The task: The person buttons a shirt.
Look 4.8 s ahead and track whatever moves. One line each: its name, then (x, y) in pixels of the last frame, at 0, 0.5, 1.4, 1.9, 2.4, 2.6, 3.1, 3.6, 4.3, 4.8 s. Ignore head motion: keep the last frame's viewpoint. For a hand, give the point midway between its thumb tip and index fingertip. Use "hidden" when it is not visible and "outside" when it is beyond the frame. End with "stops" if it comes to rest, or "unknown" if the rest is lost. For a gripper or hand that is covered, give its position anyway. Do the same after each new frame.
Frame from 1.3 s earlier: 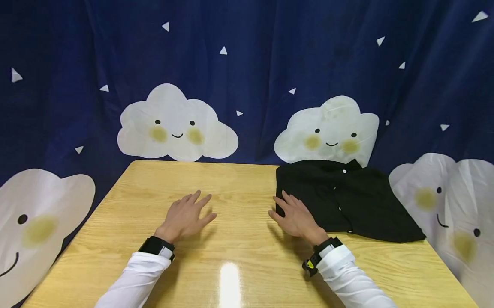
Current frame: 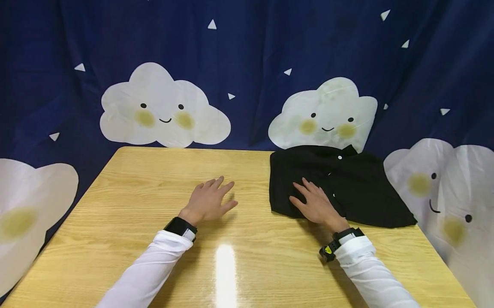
left hand: (238, 193) (267, 195) (303, 201) (301, 203) (286, 206) (275, 208) (248, 213) (221, 224) (209, 218) (198, 189)
right hand: (295, 191) (314, 191) (341, 192) (342, 197) (332, 199) (322, 202) (299, 204) (276, 213) (264, 211) (254, 185)

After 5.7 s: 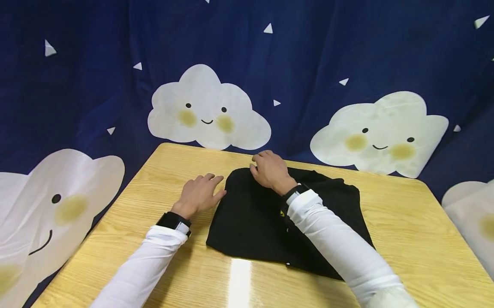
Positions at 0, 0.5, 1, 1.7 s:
left hand: (226, 184) (221, 186) (217, 187) (257, 178)
right hand: (254, 163) (243, 175) (244, 178) (250, 174)

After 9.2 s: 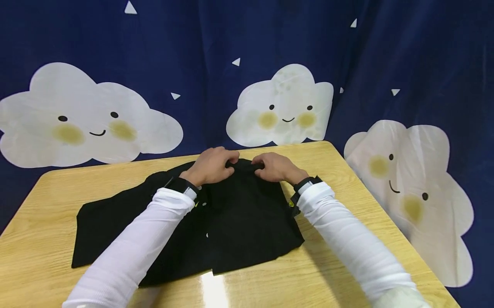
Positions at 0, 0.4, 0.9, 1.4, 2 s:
left hand: (234, 168) (224, 160) (220, 157) (230, 156) (238, 152)
right hand: (255, 169) (256, 173) (284, 168) (325, 170) (326, 174)

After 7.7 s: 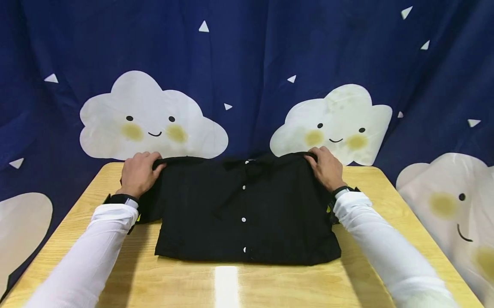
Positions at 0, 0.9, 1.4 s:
left hand: (165, 163) (217, 187) (217, 186)
right hand: (309, 155) (280, 183) (279, 182)

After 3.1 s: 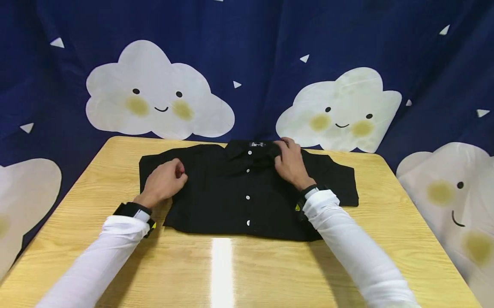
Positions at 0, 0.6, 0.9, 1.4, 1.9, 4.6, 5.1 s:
black button-up shirt: (248, 190) (248, 190) (248, 190) (248, 190) (248, 191) (244, 212) (243, 207)
left hand: (185, 173) (172, 217) (175, 225) (178, 229) (178, 227) (180, 249) (170, 211)
right hand: (276, 150) (208, 182) (209, 184) (305, 198) (335, 226) (328, 244) (337, 216)

